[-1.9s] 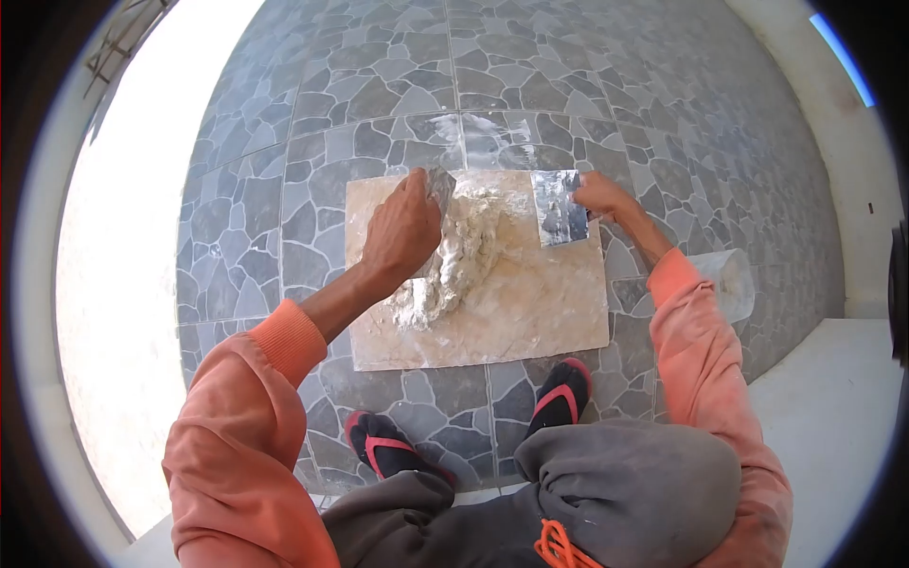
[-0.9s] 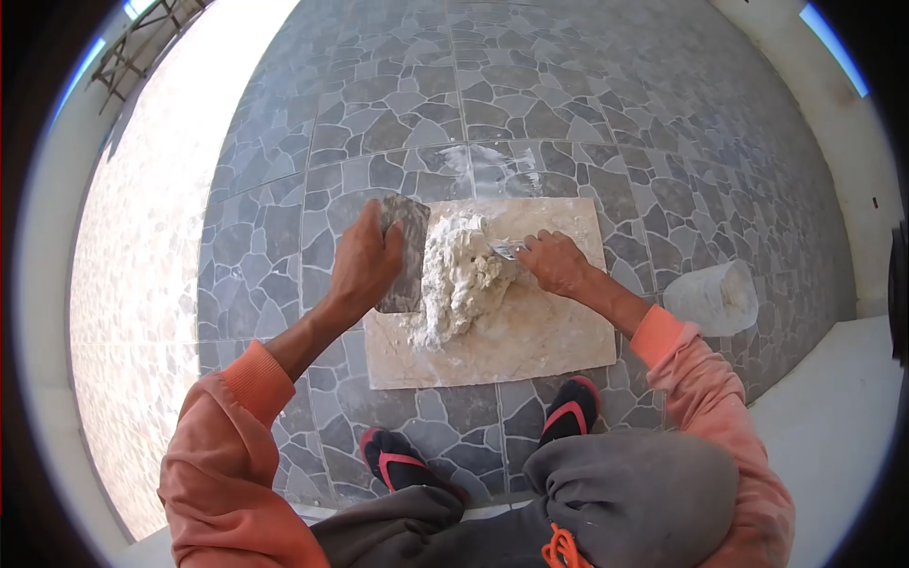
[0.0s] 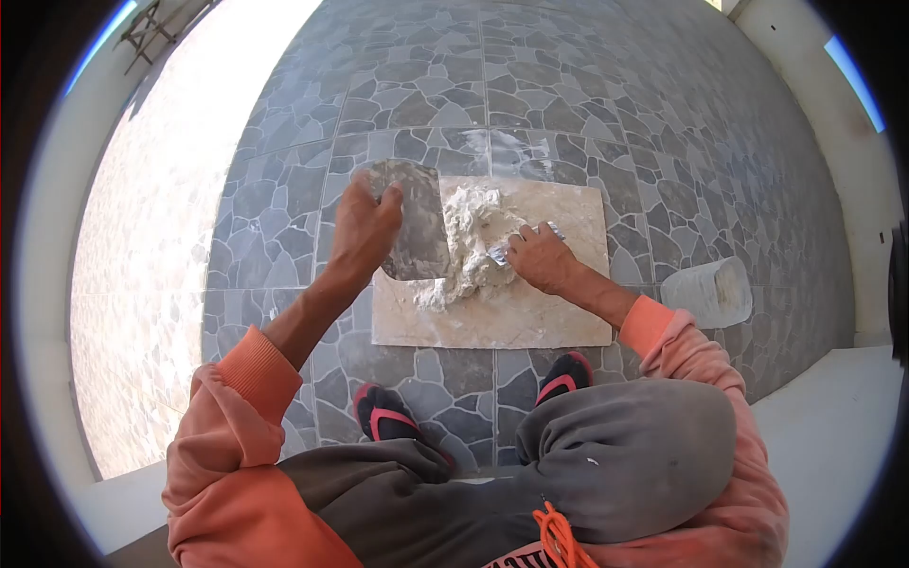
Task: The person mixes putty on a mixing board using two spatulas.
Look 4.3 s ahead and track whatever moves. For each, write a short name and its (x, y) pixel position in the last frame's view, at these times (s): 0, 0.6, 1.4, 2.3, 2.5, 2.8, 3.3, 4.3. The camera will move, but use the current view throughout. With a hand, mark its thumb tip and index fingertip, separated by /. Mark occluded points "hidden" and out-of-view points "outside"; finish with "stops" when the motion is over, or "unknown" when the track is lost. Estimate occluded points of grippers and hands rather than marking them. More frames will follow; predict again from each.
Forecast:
dull gray wide spatula: (413, 223) (416, 269) (447, 276) (442, 270) (446, 270) (446, 269) (428, 263) (434, 269)
shiny steel spatula: (508, 248) (543, 259) (545, 261) (546, 259) (544, 290) (552, 291) (531, 255) (522, 239)
heap of white putty: (473, 241) (471, 239) (490, 240) (484, 246) (492, 249) (496, 249) (487, 258) (489, 250)
left hand: (393, 186)/(383, 189) (404, 241)/(395, 241) (438, 245)/(422, 246) (432, 241)/(418, 241) (435, 239)/(419, 238) (432, 236)/(417, 238) (413, 231)/(403, 237) (419, 236)/(406, 234)
right hand: (521, 261)/(515, 252) (541, 280)/(538, 272) (547, 271)/(546, 268) (545, 281)/(543, 274) (539, 310)/(535, 299) (544, 312)/(543, 302) (538, 274)/(539, 271) (542, 247)/(543, 248)

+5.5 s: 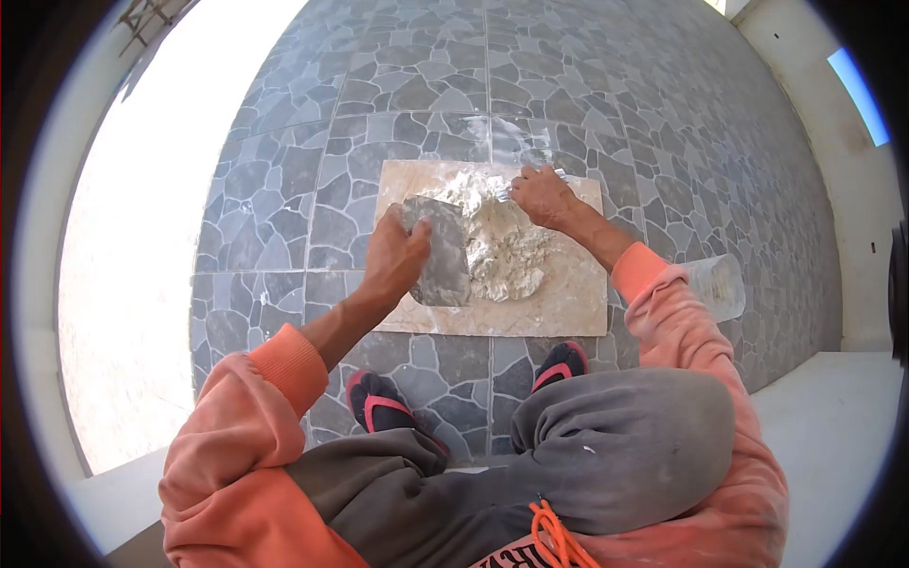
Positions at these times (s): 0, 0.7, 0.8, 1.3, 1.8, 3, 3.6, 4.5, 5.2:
dull gray wide spatula: (439, 251) (441, 252) (443, 252) (434, 250) (419, 247) (400, 246) (389, 246) (389, 240) (380, 241)
shiny steel spatula: (514, 186) (524, 174) (512, 180) (513, 245) (510, 263) (493, 247) (481, 225) (470, 219) (442, 186)
heap of white putty: (496, 236) (498, 234) (502, 235) (492, 238) (483, 243) (473, 238) (466, 256) stops
left hand: (427, 219)/(409, 221) (429, 225)/(415, 230) (435, 224)/(421, 228) (420, 219)/(406, 224) (407, 220)/(396, 219) (381, 217)/(370, 219) (368, 217)/(356, 220) (369, 216)/(358, 222) (359, 211)/(348, 217)
right hand: (530, 205)/(525, 206) (535, 193)/(528, 191) (528, 197)/(522, 195) (530, 256)/(527, 253) (509, 287)/(510, 282) (484, 268)/(483, 263) (489, 251)/(487, 248) (472, 236)/(474, 236) (452, 213)/(454, 215)

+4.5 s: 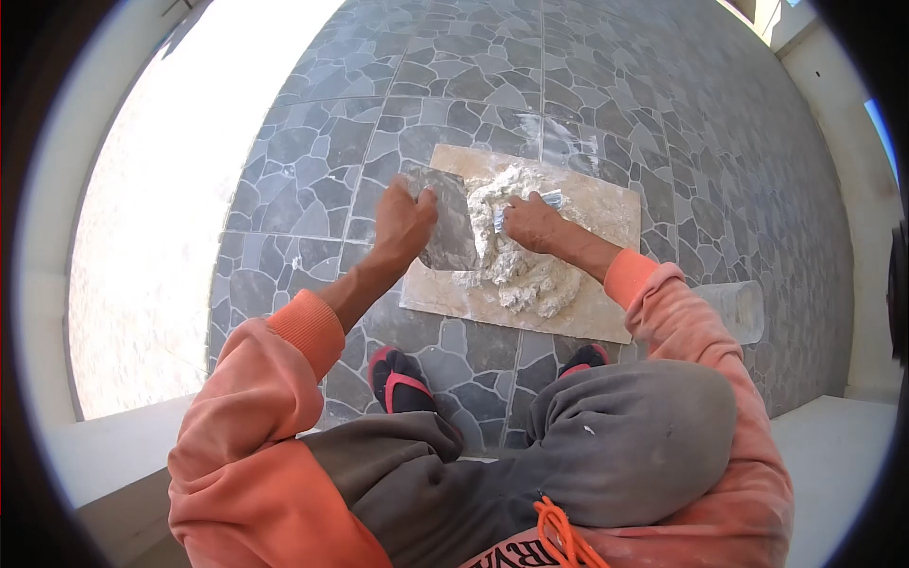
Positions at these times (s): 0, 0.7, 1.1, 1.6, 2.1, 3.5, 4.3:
dull gray wide spatula: (445, 217) (436, 216) (435, 219) (442, 221) (426, 226) (490, 207) (527, 202)
shiny steel spatula: (520, 210) (497, 174) (491, 173) (524, 200) (498, 143) (561, 216) (566, 156)
heap of white putty: (521, 247) (517, 251) (517, 249) (520, 248) (519, 236) (533, 234) (525, 221)
left hand: (429, 190)/(415, 195) (420, 184)/(406, 188) (418, 190)/(405, 196) (428, 194)/(415, 198) (410, 198)/(402, 206) (483, 186)/(471, 185) (522, 219)/(511, 208)
right hand: (520, 227)/(521, 228) (504, 202)/(505, 204) (498, 203)/(502, 206) (531, 215)/(531, 218) (505, 130)/(496, 133) (573, 219)/(569, 215) (588, 146)/(581, 144)

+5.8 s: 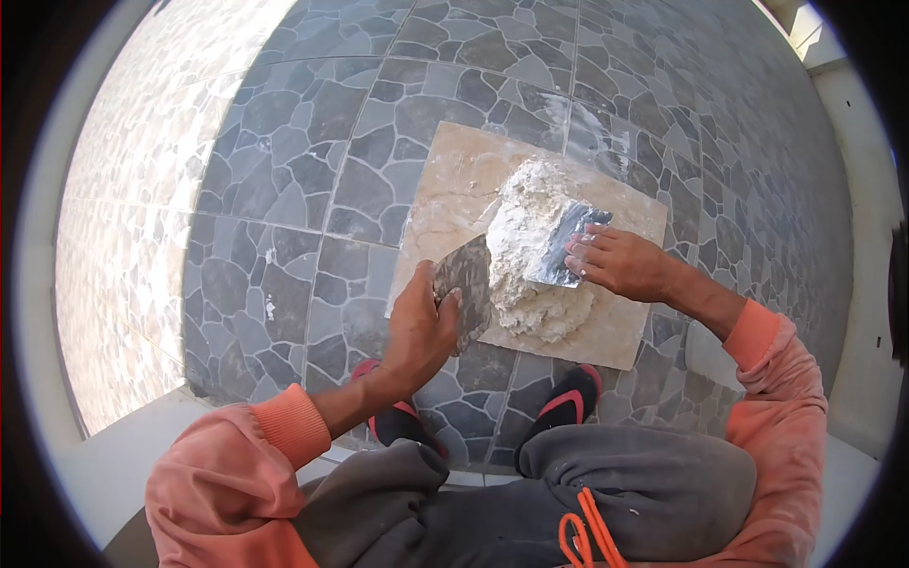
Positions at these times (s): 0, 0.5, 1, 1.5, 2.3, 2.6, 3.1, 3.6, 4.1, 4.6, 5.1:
dull gray wide spatula: (463, 291) (383, 245) (351, 265) (408, 237) (651, 241) (634, 266) (625, 260) (626, 270) (585, 284) (595, 320) (639, 260)
shiny steel spatula: (567, 244) (453, 186) (462, 251) (558, 241) (628, 261) (639, 267) (663, 302) (660, 303) (654, 327) (606, 287) (608, 279)
heap of white putty: (535, 256) (534, 255) (520, 268) (529, 262) (577, 319) stops
left hand: (452, 293)/(439, 280) (363, 240)/(356, 225) (331, 260)/(323, 257) (391, 225)/(385, 216) (648, 251)/(641, 211) (629, 267)/(629, 236) (608, 266)/(616, 232) (588, 275)/(598, 263) (547, 281)/(568, 284) (550, 311)/(570, 316) (625, 261)/(635, 230)
right hand: (592, 269)/(577, 263) (472, 165)/(446, 167) (475, 231)/(463, 237) (586, 255)/(568, 252) (645, 249)/(637, 250) (646, 271)/(640, 277) (676, 320)/(674, 306) (670, 324)/(673, 315) (682, 360)/(673, 335) (640, 308)/(620, 289) (638, 299)/(631, 285)

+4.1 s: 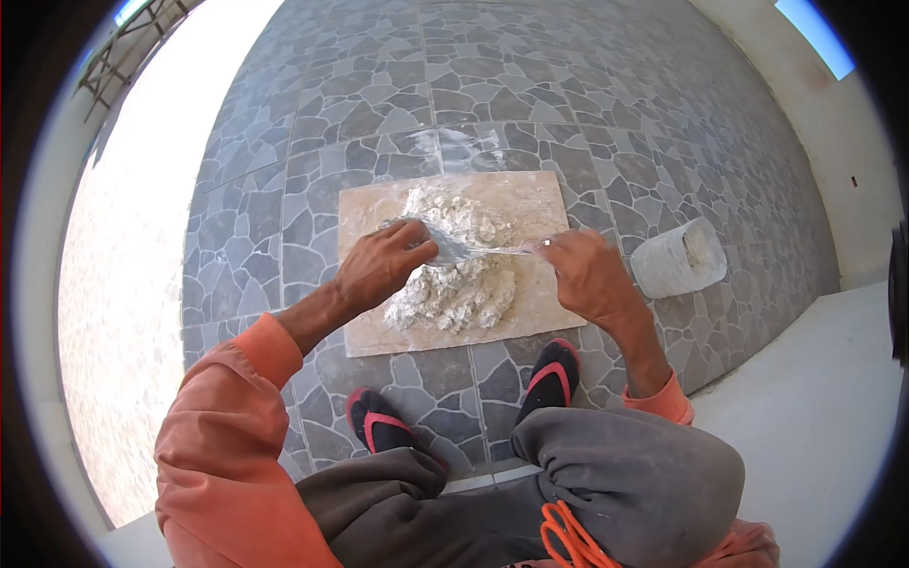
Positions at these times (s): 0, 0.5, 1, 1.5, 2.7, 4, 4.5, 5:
dull gray wide spatula: (443, 247) (458, 267) (448, 202) (438, 232) (477, 250) (414, 202) (463, 245) (423, 212)
shiny steel spatula: (511, 250) (472, 245) (468, 237) (501, 233) (489, 293) (441, 315) (458, 271) (526, 279)
heap of white putty: (456, 267) (456, 267) (456, 267) (456, 267) (442, 279) (442, 255) (433, 258) (433, 258)
left hand: (414, 258)/(427, 252) (420, 276)/(431, 271) (435, 208)/(433, 184) (442, 222)/(439, 216) (463, 253)/(459, 244) (406, 198)/(401, 189) (444, 252)/(445, 243) (413, 217)/(406, 212)
right hand: (559, 265)/(534, 248) (512, 248)/(485, 241) (503, 240)/(491, 233) (526, 242)/(519, 234) (498, 292)/(492, 280) (457, 317)/(459, 309) (464, 268)/(460, 258) (541, 279)/(537, 270)

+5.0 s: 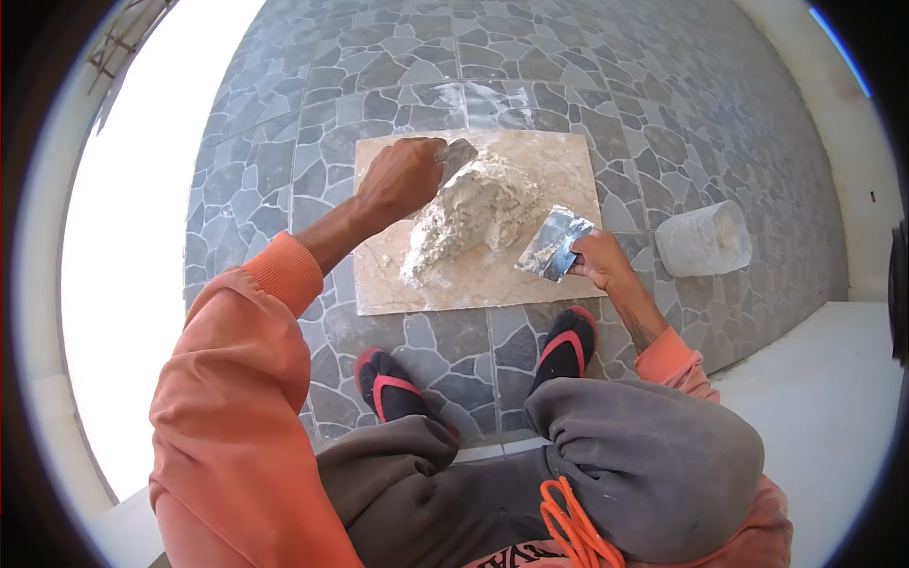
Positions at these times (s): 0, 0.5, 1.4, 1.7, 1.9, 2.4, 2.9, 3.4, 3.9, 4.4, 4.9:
dull gray wide spatula: (453, 162) (474, 176) (450, 179) (457, 176) (489, 186) (440, 165) (393, 187) (397, 194) (386, 193) (365, 194) (404, 152)
shiny steel spatula: (554, 243) (519, 239) (567, 214) (532, 208) (510, 206) (533, 173) (490, 207) (509, 203) (487, 206) (489, 272) (445, 321)
heap of white putty: (470, 213) (480, 217) (476, 206) (483, 202) (467, 207) (467, 207) (444, 197) (452, 201) (451, 205) stops
left hand: (442, 166)/(434, 161) (472, 171)/(460, 167) (452, 165)/(437, 162) (460, 156)/(441, 156) (494, 169)/(478, 167) (433, 140)/(420, 143) (386, 164)/(374, 169) (387, 173)/(375, 179) (376, 173)/(366, 178) (355, 174)/(341, 181) (394, 128)/(380, 134)
right hand: (570, 243)/(565, 234) (534, 240)/(529, 224) (581, 210)/(570, 203) (546, 201)/(529, 190) (524, 200)/(509, 190) (560, 174)/(554, 163) (495, 225)/(495, 220) (514, 222)/(517, 217) (515, 216)/(515, 213) (512, 260)/(509, 258) (459, 316)/(461, 314)

